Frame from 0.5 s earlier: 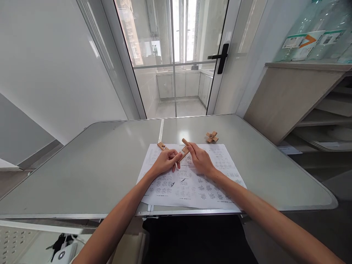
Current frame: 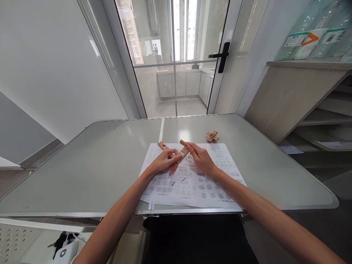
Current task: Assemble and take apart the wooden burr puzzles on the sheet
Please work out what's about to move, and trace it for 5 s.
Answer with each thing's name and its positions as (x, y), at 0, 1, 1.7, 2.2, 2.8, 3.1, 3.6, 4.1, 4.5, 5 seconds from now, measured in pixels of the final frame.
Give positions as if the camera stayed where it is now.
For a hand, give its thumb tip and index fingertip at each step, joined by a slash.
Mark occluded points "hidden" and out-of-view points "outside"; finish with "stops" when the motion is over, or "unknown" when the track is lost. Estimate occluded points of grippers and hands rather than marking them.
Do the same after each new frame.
notched wooden puzzle piece: (163, 146) (163, 146) (163, 146) (163, 146) (165, 149) (165, 148) (173, 154) (175, 157) (177, 159) (175, 160)
notched wooden puzzle piece: (183, 154) (183, 154) (183, 147) (169, 150) (163, 155) (164, 156) (164, 150) (173, 156) (175, 159) (174, 161)
notched wooden puzzle piece: (185, 144) (185, 144) (191, 142) (188, 145) (187, 147) (186, 147) (186, 148) (183, 154) (182, 157) (179, 160)
left hand: (184, 156)/(178, 161) (184, 156)/(177, 162) (182, 152)/(179, 157) (166, 140)/(167, 147) (160, 145)/(159, 149) (162, 147)/(160, 144) (168, 148)/(170, 146) (183, 166)/(181, 150) (184, 167)/(181, 150) (185, 171)/(184, 153)
right hand: (189, 147)/(183, 142) (190, 146)/(184, 143) (195, 142)/(192, 147) (192, 145)/(190, 150) (190, 147)/(188, 152) (190, 147)/(188, 152) (189, 148)/(186, 152) (186, 154)/(184, 151) (184, 162)/(181, 153) (184, 161)/(179, 155)

